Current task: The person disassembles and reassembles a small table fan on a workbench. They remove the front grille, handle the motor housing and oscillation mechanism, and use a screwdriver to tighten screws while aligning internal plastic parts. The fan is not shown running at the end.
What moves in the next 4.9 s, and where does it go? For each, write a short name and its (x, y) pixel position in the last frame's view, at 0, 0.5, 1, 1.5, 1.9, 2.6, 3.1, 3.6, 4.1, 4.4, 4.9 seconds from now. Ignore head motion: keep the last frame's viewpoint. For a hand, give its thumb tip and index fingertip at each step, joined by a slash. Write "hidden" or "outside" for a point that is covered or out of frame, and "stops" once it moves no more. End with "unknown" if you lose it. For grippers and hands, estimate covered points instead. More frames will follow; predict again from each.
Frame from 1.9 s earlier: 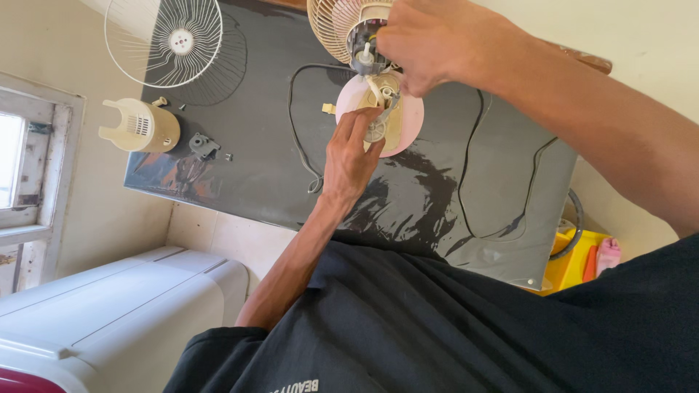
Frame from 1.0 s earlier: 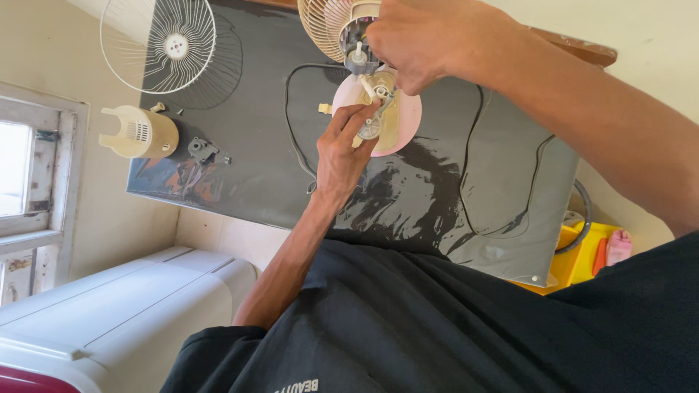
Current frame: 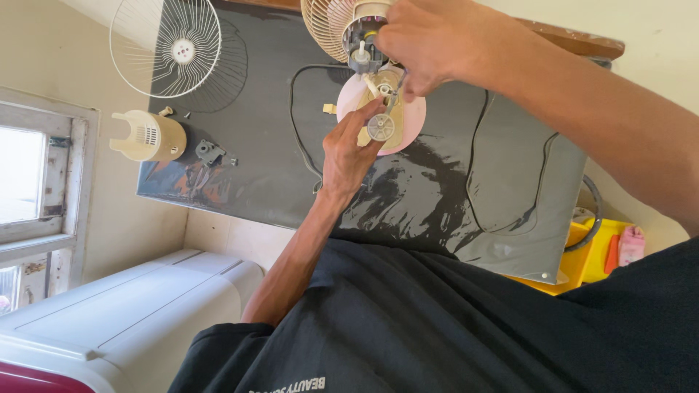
blue-handled screwdriver: (401, 84) (405, 75) (401, 82) (400, 85) (458, 60) (408, 198) (394, 199) stops
fan head with cream grille and motor: (352, 22) (352, 22) (352, 22) (352, 22) (352, 22) (352, 22) (352, 22) (340, 9) outside outside outside
left hand: (383, 133)/(378, 96) (384, 131)/(378, 96) (382, 131)/(377, 97) (382, 129)/(378, 99) (368, 134)/(356, 108) (341, 196)/(340, 187) (309, 150)/(303, 140) (326, 34)/outside (328, 30)/outside (324, 16)/outside (340, 18)/outside
right hand: (411, 82)/(408, 48) (423, 69)/(416, 51) (416, 68)/(415, 51) (410, 72)/(417, 50) (462, 67)/(473, 55) (411, 204)/(417, 196) (418, 171)/(422, 161) (398, 48)/(451, 3) (390, 38)/outside (394, 30)/outside (412, 24)/outside

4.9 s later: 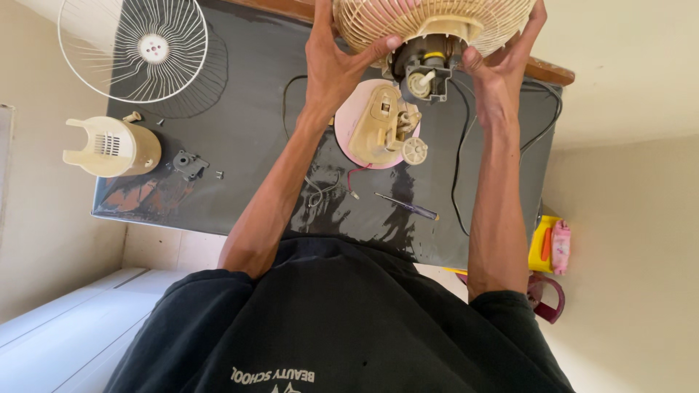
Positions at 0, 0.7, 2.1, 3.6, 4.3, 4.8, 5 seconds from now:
fan head with cream grille and motor: (435, 27) (426, 34) (437, 39) (416, 53) (395, 60) (387, 62) (400, 63)
left hand: (396, 43)/outside (388, 50)/(357, 13) (379, 68)/(358, 24) (359, 61)/(359, 42) (341, 71)/(330, 36) (333, 77)/(335, 47) (341, 74)/(337, 39)
right hand: (464, 53)/outside (459, 65)/(528, 19) (412, 142)/(416, 128) (406, 133)/(415, 118) (408, 135)/(409, 119) (413, 130)/(407, 121) (413, 130)/(409, 122)

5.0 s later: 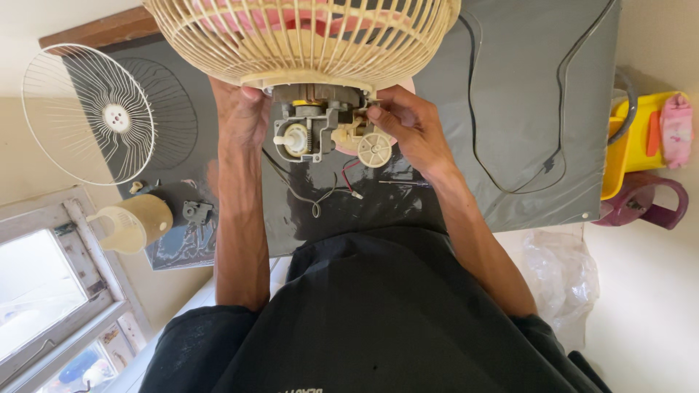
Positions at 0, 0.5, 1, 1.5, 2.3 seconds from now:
fan head with cream grille and motor: (304, 57) (331, 49) (354, 43) (338, 44) (321, 45)
left hand: (248, 93)/(242, 31) (270, 84)/(268, 25) (308, 64)/(285, 26) (290, 68)/(272, 23) (279, 73)/(257, 30)
right hand: (371, 113)/(365, 101) (372, 111)/(373, 114) (376, 110)/(369, 106) (378, 120)/(374, 99) (391, 112)/(390, 98)

